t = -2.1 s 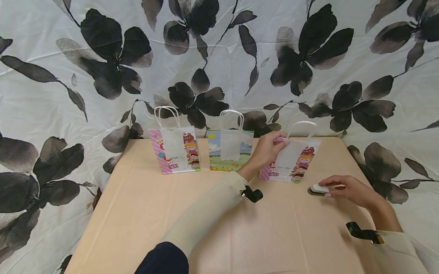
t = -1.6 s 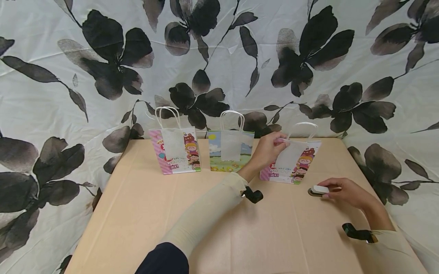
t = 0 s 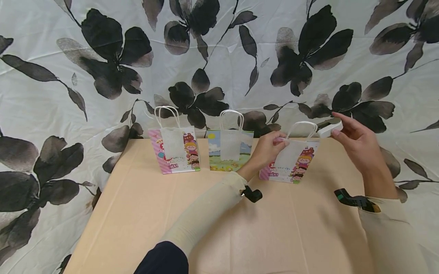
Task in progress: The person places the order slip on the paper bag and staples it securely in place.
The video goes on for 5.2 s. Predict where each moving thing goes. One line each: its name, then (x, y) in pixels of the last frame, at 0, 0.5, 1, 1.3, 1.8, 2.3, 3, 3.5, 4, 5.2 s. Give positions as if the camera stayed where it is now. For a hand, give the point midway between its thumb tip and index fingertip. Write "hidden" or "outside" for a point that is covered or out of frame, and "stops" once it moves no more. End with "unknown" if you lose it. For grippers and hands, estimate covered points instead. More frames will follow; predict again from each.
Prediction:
small white stapler: (330, 129) (318, 120) (304, 129) (299, 131) (296, 131) (296, 136) (297, 132) (296, 132) (296, 134) (297, 136)
right hand: (334, 123) (323, 114) (307, 122) (302, 124) (298, 126) (304, 123) (301, 132) (298, 132) (298, 134) (301, 131)

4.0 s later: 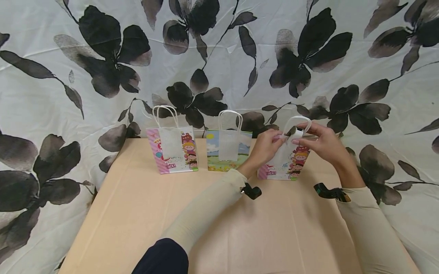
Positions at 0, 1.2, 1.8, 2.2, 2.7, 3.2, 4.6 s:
small white stapler: (294, 135) (295, 137) (294, 136) (294, 135) (295, 135) (295, 135) (331, 128)
right hand: (296, 135) (299, 132) (291, 138) (292, 138) (292, 136) (292, 135) (328, 129)

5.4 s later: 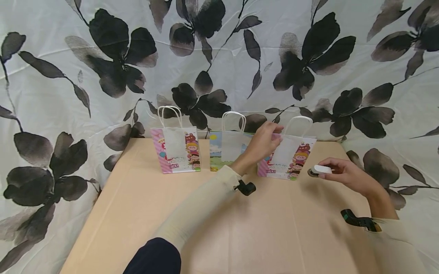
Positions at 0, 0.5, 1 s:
small white stapler: (320, 171) (308, 185) (304, 189)
left hand: (282, 133) (277, 132) (259, 143)
right hand: (320, 173) (306, 186) (302, 191)

